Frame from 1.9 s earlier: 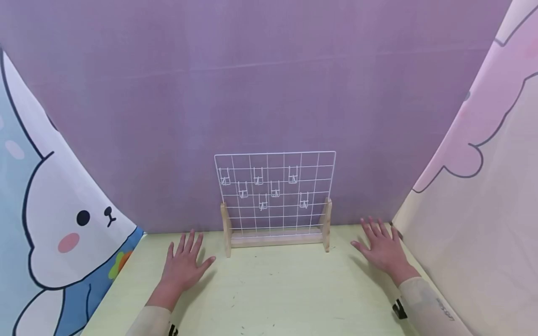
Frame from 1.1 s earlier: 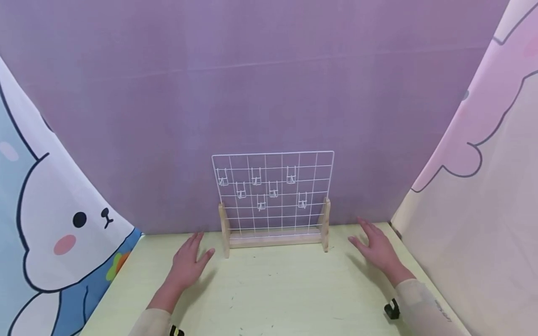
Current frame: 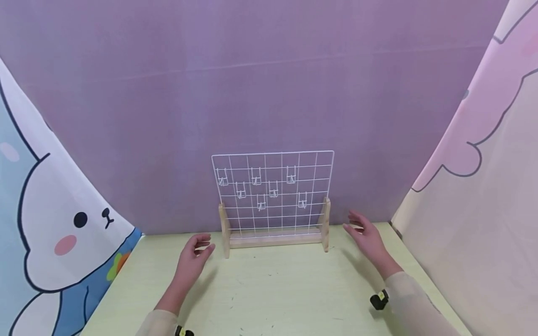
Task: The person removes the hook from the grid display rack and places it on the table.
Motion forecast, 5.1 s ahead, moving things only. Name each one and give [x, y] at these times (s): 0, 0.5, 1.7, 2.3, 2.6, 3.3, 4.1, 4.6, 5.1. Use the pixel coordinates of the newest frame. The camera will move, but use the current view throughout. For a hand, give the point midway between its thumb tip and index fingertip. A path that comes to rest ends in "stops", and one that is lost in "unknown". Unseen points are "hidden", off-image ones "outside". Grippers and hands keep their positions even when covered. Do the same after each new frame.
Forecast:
left hand: [210, 241] [212, 233] [215, 211] [216, 201] [217, 197] [216, 189] [220, 183] stops
right hand: [346, 219] [340, 212] [330, 203] [327, 202] stops

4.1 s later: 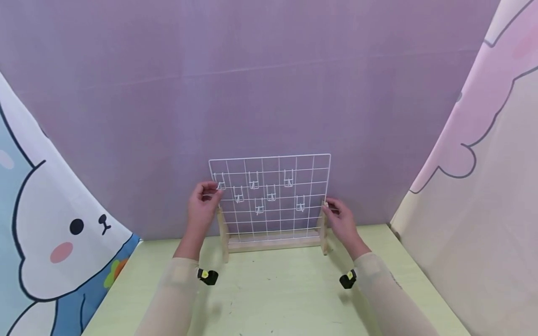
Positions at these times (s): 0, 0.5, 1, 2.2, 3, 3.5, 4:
white wire hook: [220, 183] [220, 183] [220, 183] [222, 176] [218, 186] [217, 195] [217, 204]
left hand: [218, 187] [217, 188] [218, 188] [215, 181] [211, 190] [210, 199] [211, 208]

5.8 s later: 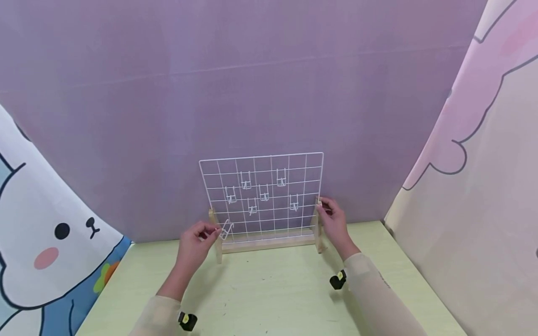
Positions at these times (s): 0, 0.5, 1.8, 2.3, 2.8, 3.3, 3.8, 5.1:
white wire hook: [226, 230] [231, 233] [233, 243] [234, 246] [235, 249] [236, 252] [236, 254] [236, 259]
left hand: [217, 232] [222, 235] [225, 242] [225, 245] [227, 248] [229, 251] [229, 253] [232, 256]

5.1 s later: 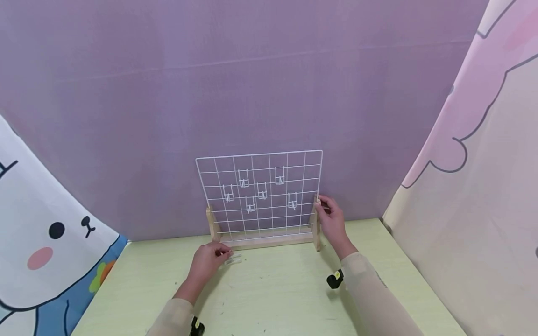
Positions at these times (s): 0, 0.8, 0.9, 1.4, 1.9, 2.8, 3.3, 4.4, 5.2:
left hand: [230, 254] [230, 252] [230, 252] [228, 245] [228, 240] [226, 219] [225, 207] [227, 201] [224, 199]

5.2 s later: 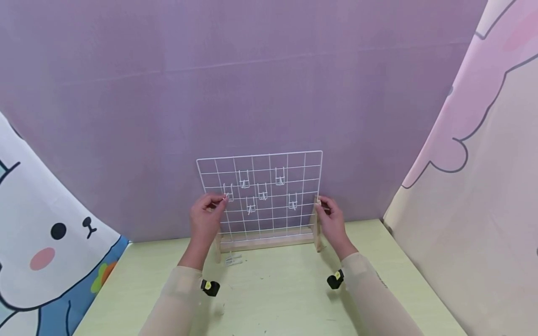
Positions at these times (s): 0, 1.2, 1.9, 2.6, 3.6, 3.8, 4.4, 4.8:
white wire hook: [229, 193] [225, 196] [225, 204] [227, 213] [230, 220] [231, 222] [237, 227] [240, 229]
left hand: [224, 200] [220, 202] [219, 211] [221, 218] [225, 224] [226, 225] [230, 230] [233, 231]

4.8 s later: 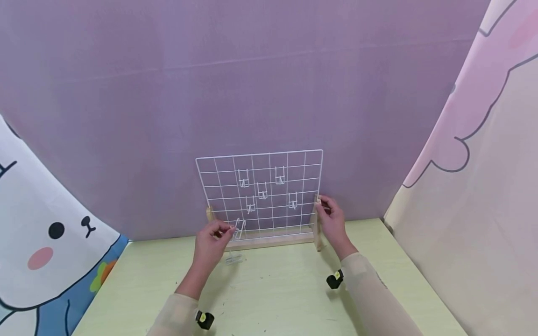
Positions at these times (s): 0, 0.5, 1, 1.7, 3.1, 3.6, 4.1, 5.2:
white wire hook: [240, 229] [242, 232] [245, 234] [248, 239] [253, 245] [254, 247] [254, 249] [252, 254]
left hand: [232, 231] [235, 232] [238, 232] [243, 236] [247, 241] [248, 242] stops

